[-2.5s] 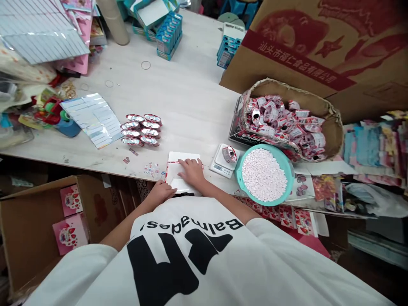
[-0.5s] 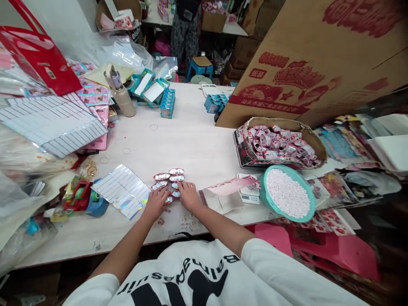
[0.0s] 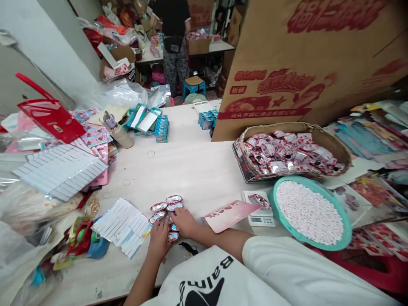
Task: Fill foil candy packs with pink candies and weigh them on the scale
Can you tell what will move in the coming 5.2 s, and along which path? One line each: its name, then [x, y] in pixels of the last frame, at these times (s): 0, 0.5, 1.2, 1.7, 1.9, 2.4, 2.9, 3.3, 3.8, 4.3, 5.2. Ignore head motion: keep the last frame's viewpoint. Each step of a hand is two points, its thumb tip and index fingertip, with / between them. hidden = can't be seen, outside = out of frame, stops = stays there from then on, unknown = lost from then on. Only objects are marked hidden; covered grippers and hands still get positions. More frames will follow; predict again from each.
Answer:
pink strawberry candy box: [231, 219] [231, 219] [231, 219] [231, 219] [231, 219] [231, 219] [231, 219] [227, 227] [227, 244] [226, 240] [226, 240]
pair of foil candy packs: [162, 231] [166, 239] [207, 258] [228, 226] [222, 226] [219, 227] [216, 228] stops
pair of foil candy packs: [173, 232] [183, 240] [241, 252] [237, 240] [237, 242] [228, 220] [230, 223] [232, 227] stops
pair of foil candy packs: [158, 212] [158, 212] [158, 212] [158, 212] [158, 212] [158, 212] [158, 212] [158, 212] [158, 212] [163, 204] hidden
pair of foil candy packs: [175, 202] [175, 202] [175, 202] [175, 202] [175, 202] [175, 202] [175, 202] [175, 202] [175, 202] [171, 200] [241, 257]
left hand: [167, 238]/[170, 218] [164, 248]/[170, 228] [207, 268]/[205, 241] [225, 228]/[226, 212] [221, 229]/[224, 216] [216, 225]/[218, 215] [220, 220]/[216, 212] [212, 229]/[202, 219] [201, 249]/[197, 234] [162, 215]/[165, 198] unknown
right hand: [177, 227]/[172, 216] [189, 245]/[182, 233] [239, 269]/[243, 240] [240, 246]/[233, 231] [240, 249]/[235, 235] [233, 222]/[226, 213] [227, 216]/[221, 210] [237, 213]/[235, 207] [246, 238]/[241, 231] [174, 211]/[167, 199] [244, 278]/[247, 245]

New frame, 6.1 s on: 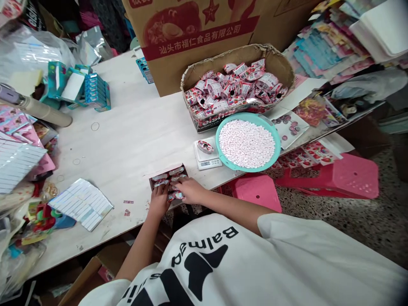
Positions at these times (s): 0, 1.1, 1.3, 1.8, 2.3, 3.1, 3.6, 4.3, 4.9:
left hand: [168, 199]/[168, 183] [162, 196]/[160, 184] [151, 186]/[151, 182] [156, 186]/[153, 177] [161, 190]/[164, 181] [170, 203]/[171, 185] [165, 203]/[158, 189] [156, 205]/[149, 190] [156, 209]/[159, 205]
right hand: [181, 199]/[170, 184] [180, 196]/[174, 189] [187, 181]/[184, 170] [186, 181]/[181, 168] [186, 181]/[180, 177] [190, 196]/[177, 185] [190, 195]/[179, 188] [191, 193]/[186, 178] [192, 194]/[191, 193]

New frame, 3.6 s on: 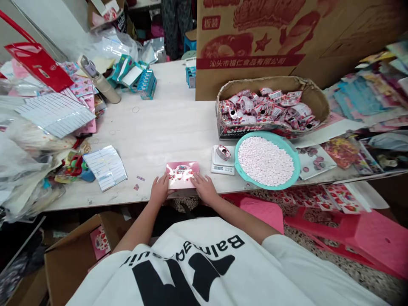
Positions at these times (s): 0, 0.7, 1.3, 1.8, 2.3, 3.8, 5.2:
left hand: [172, 189]/[171, 176] [166, 187]/[164, 173] [164, 191]/[168, 189] [165, 191]/[171, 189] [164, 191]/[168, 188] [167, 191]/[172, 188] [174, 195]/[169, 184]
right hand: [197, 190]/[189, 180] [199, 189]/[199, 174] [200, 190]/[199, 189] [201, 189]/[199, 187] [201, 190]/[200, 188] [201, 190]/[199, 189] [173, 193]/[165, 182]

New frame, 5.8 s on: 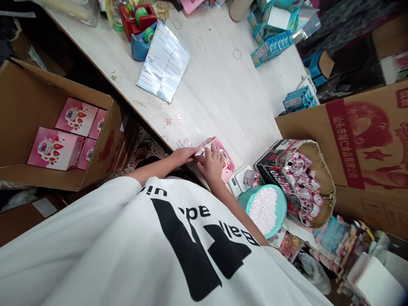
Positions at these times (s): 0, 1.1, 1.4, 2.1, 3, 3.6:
pink strawberry candy box: [215, 159] [215, 158] [217, 158] [221, 158] [222, 159] [224, 161]
left hand: [194, 159]/[201, 150] [193, 159]/[201, 146] [203, 167]/[218, 162] [218, 176]/[229, 172] [214, 176]/[229, 175] [206, 166]/[218, 163]
right hand: [200, 161]/[204, 148] [197, 159]/[205, 145] [214, 178]/[221, 167] [222, 181]/[221, 173] [220, 184]/[217, 176] [219, 180]/[220, 173]

